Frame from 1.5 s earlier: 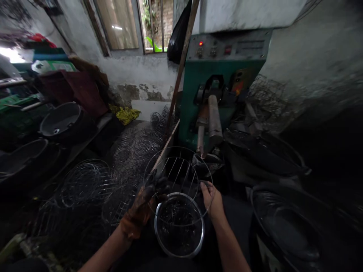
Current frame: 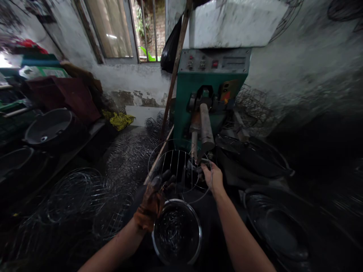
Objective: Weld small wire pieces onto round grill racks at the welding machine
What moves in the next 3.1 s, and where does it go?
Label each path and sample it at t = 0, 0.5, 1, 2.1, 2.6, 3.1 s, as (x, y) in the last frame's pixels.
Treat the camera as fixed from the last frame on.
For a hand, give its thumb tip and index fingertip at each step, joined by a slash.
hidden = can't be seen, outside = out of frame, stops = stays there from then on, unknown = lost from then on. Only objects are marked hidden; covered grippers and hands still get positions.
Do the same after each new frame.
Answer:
round wire grill rack: (179, 171) (179, 167) (180, 166) (180, 166) (181, 169) (180, 163)
right hand: (200, 161)/(203, 165) (198, 159)/(201, 162) (198, 158)/(200, 161) (199, 158)/(201, 161) (201, 177)/(199, 184) (204, 167)/(202, 169)

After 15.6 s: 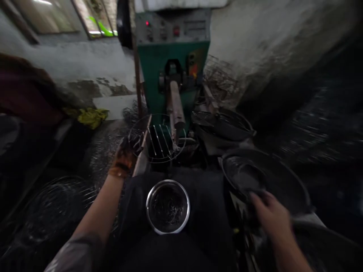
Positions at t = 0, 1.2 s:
round wire grill rack: (158, 138) (161, 146)
right hand: (252, 191)/(250, 194) (183, 144)/(184, 146)

